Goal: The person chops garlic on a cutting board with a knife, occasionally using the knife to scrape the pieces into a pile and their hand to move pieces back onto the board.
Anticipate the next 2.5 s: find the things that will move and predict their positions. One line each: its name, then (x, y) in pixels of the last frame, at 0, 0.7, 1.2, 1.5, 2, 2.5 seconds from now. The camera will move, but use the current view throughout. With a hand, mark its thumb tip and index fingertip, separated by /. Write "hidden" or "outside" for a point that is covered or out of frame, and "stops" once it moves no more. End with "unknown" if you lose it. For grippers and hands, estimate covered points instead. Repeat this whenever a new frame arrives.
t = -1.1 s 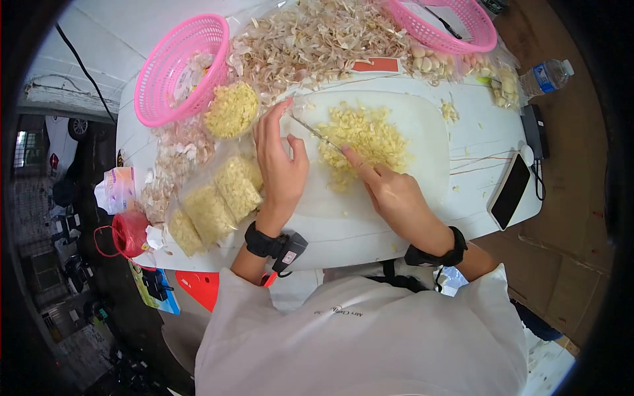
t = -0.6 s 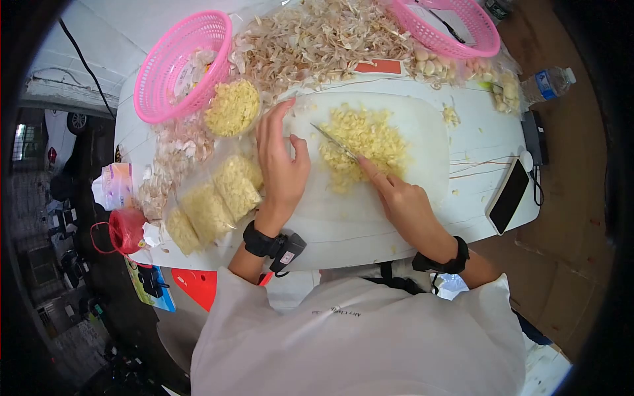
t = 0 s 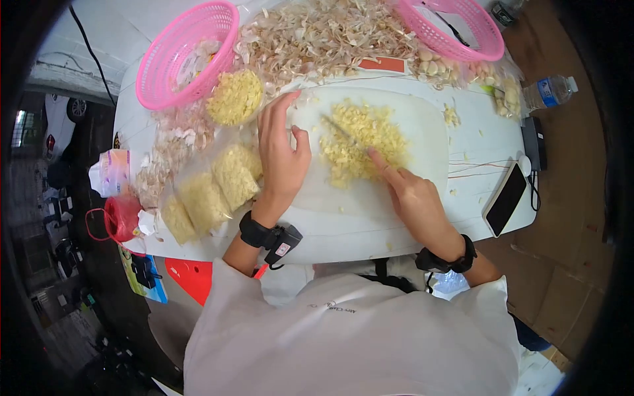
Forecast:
small kitchen knife: (351, 138) (341, 150) (331, 188) (359, 164) (358, 167) (369, 181)
left hand: (292, 128)/(294, 92) (289, 127)/(293, 93) (275, 133)/(269, 95) stops
right hand: (393, 187)/(373, 149) (387, 197)/(365, 162) (384, 225)/(350, 195) (395, 212)/(377, 180) (398, 211)/(377, 180) (411, 222)/(385, 198)

